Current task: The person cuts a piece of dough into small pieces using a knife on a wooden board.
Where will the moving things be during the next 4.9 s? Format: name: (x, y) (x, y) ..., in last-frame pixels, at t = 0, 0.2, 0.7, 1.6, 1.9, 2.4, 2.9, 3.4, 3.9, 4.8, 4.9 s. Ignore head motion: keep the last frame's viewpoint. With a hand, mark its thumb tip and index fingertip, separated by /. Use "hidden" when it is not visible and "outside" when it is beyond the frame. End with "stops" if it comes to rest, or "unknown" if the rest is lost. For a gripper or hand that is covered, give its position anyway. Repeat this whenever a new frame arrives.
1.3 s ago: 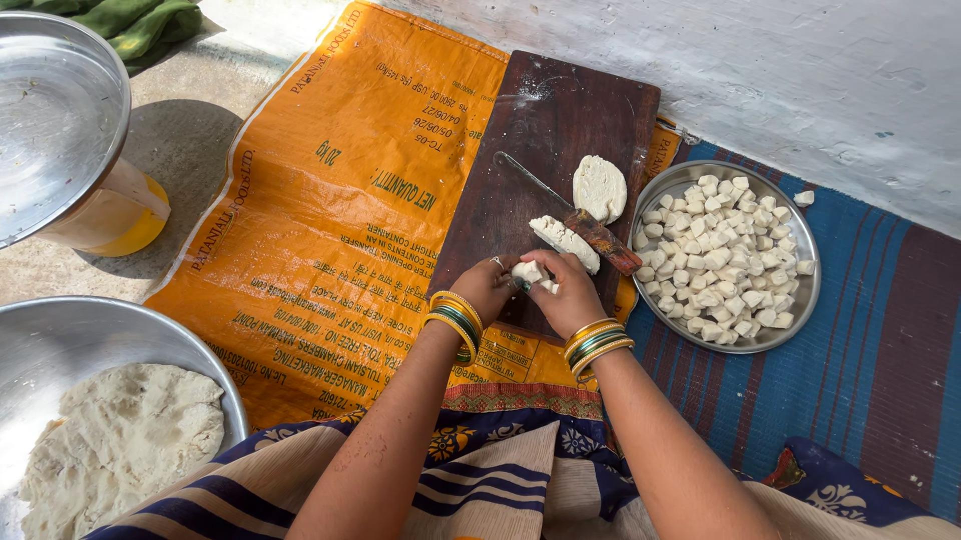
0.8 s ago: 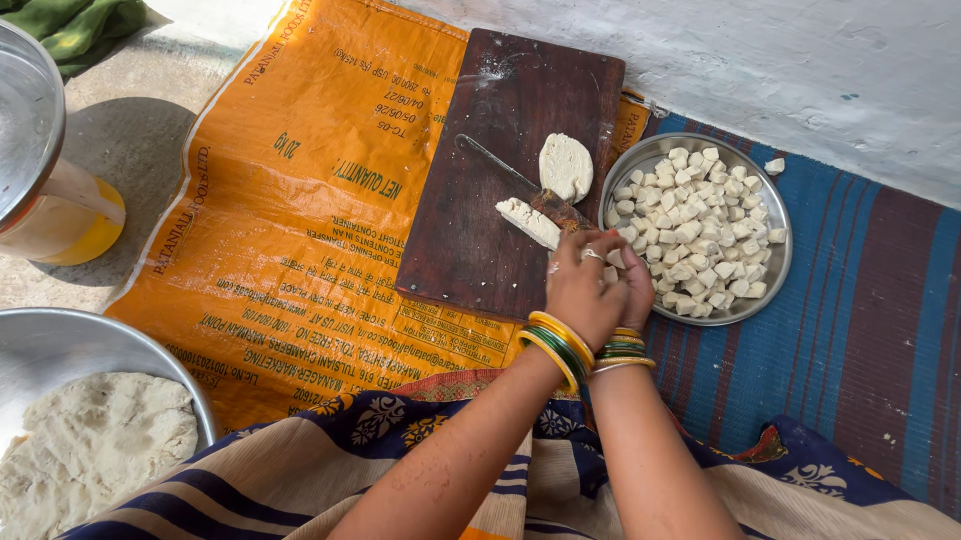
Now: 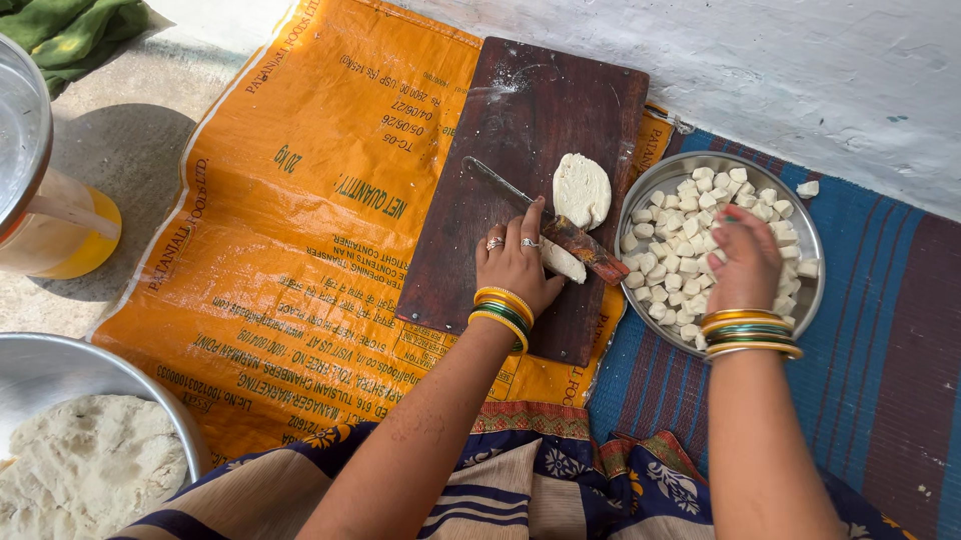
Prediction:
wooden-handled knife: (547, 219) (531, 223) (528, 223) (570, 234) (581, 235) (568, 236) (554, 309) (528, 335) (533, 344) (526, 334) (541, 335)
long dough strip: (553, 256) (546, 256) (482, 305) (475, 315) (476, 328) (471, 296) (470, 303) (461, 306) (463, 295) (462, 301) (453, 301)
small dough piece: hidden hidden hidden hidden hidden hidden hidden hidden hidden (525, 290) (552, 295)
left hand: (560, 281)/(535, 200) (552, 272)/(545, 227) (498, 326)/(471, 275) (512, 308)/(485, 261) (522, 339)/(494, 289) (525, 287)/(518, 237) (495, 314)/(503, 282) (498, 314)/(497, 302) (501, 303)/(498, 295) (485, 309)/(489, 276) (477, 309)/(483, 277)
right hand: (725, 224)/(733, 213) (586, 237)/(596, 226) (575, 266)/(562, 271) (580, 282)/(553, 295) (588, 284)/(559, 294) (585, 272)/(553, 294) (551, 360)/(568, 341) (526, 386)/(543, 370) (521, 398)/(544, 381) stops

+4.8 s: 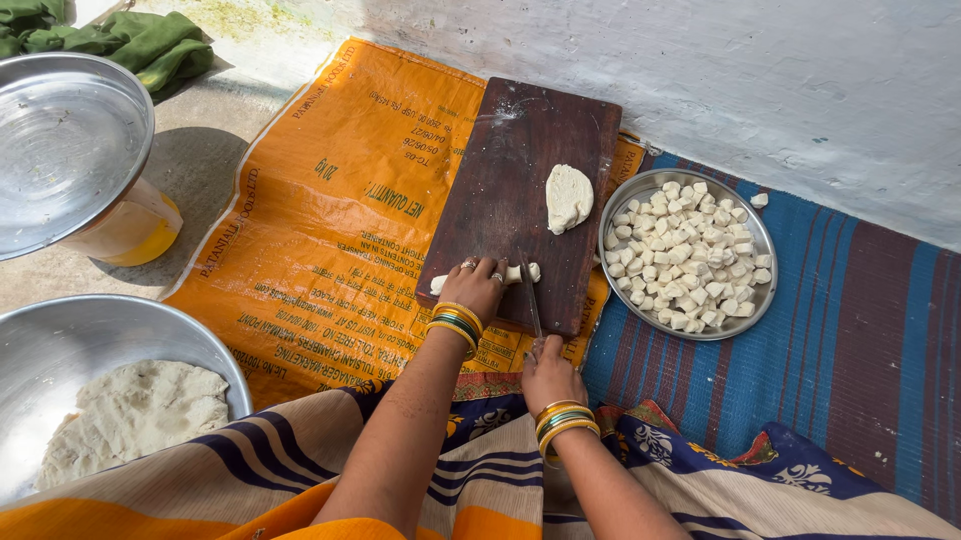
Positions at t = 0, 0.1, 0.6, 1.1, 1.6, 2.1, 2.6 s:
wooden-handled knife: (533, 310) (546, 311) (525, 324) (522, 314) (509, 315) (497, 314) (498, 312)
long dough strip: (480, 279) (472, 279) (475, 281) (471, 277) (465, 281) (462, 279) (456, 281)
small dough piece: (533, 272) (555, 275) stops
left hand: (499, 288)/(503, 260) (492, 288)/(497, 262) (501, 287)/(497, 283) (495, 284)/(492, 260) (488, 291)/(485, 287) (473, 292)/(471, 285) (477, 294)/(478, 285)
right hand: (531, 356)/(548, 348) (533, 356)/(550, 349) (521, 363)/(539, 352) (520, 357)/(538, 348) (507, 356)/(525, 350) (496, 359)/(515, 350) (494, 352)/(515, 344)

